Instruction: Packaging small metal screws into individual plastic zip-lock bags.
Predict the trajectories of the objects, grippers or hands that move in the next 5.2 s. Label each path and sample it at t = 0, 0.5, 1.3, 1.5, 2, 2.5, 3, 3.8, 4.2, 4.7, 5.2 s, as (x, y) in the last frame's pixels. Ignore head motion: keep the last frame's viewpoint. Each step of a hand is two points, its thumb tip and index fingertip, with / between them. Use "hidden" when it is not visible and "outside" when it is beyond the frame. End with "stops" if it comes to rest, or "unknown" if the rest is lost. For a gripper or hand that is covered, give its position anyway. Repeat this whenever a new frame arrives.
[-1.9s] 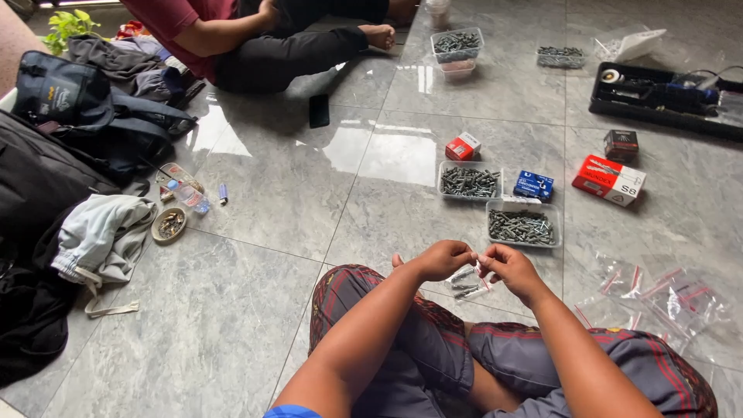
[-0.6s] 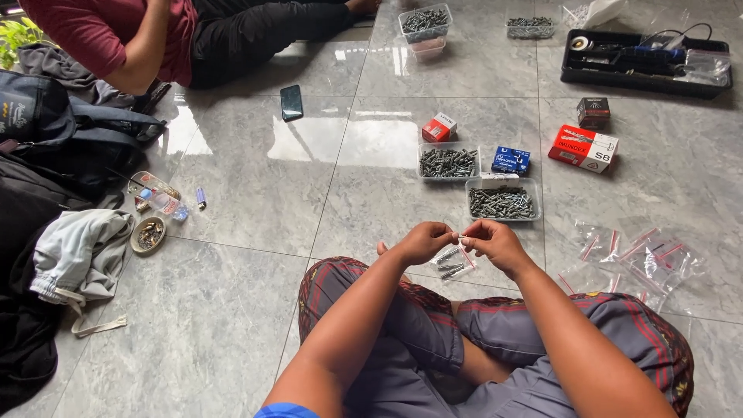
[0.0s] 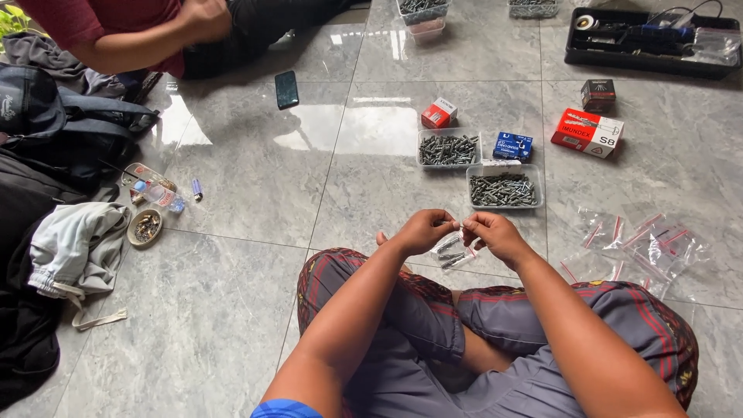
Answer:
left hand: (455, 228)/(454, 229) (455, 233)/(454, 228) (454, 229)/(451, 228) (453, 228)/(451, 231) (455, 225)/(452, 228) (454, 225)/(452, 226) (454, 220)/(454, 232) (452, 221)/(453, 230) (455, 222)/(453, 220) (454, 222)/(451, 229) (452, 208)/(448, 229)

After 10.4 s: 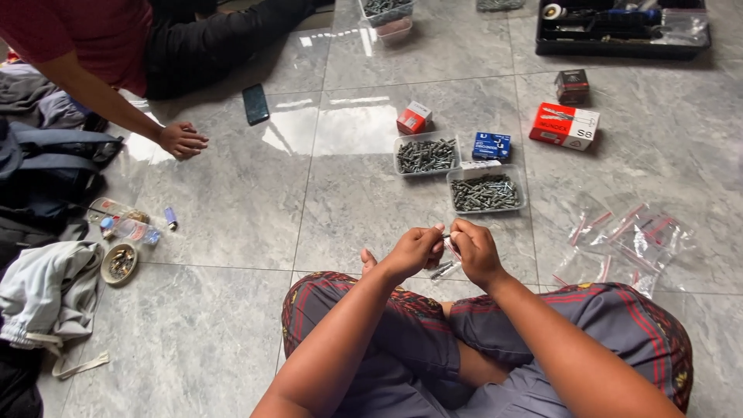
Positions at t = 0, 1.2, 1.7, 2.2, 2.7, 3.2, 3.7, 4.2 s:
left hand: (440, 224)/(434, 251) (445, 238)/(447, 252) (445, 236)/(445, 246) (442, 230)/(444, 254) (441, 240)/(441, 241) stops

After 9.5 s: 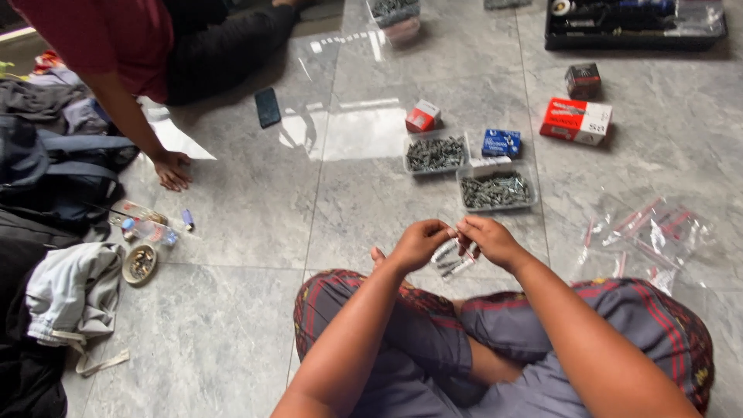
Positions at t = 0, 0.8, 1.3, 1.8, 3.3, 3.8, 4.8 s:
left hand: (452, 236)/(451, 237) (457, 238)/(453, 243) (447, 224)/(447, 255) (454, 227)/(455, 244) (454, 230)/(441, 249) (455, 228)/(441, 248) (450, 238)/(447, 240)

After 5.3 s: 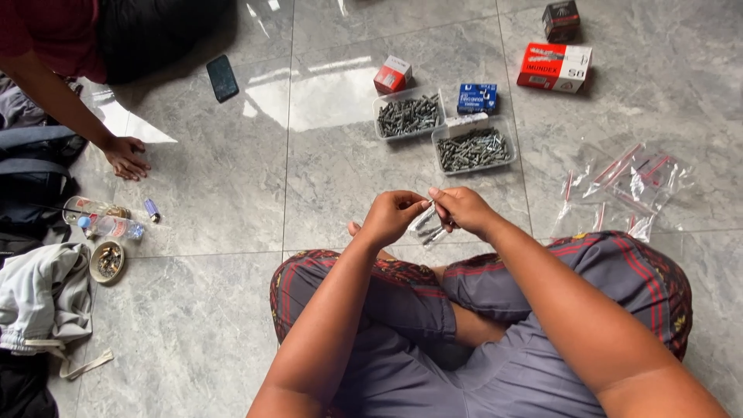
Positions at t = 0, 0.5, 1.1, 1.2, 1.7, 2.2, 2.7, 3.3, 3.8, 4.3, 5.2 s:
right hand: (433, 188)/(443, 216) (432, 192)/(442, 218) (428, 208)/(434, 212) (428, 207)/(432, 210) (426, 200)/(430, 210) (428, 191)/(439, 219) (431, 196)/(435, 215) (427, 200)/(431, 213) (455, 187)/(444, 200) (436, 195)/(438, 213) (434, 209)/(431, 207)

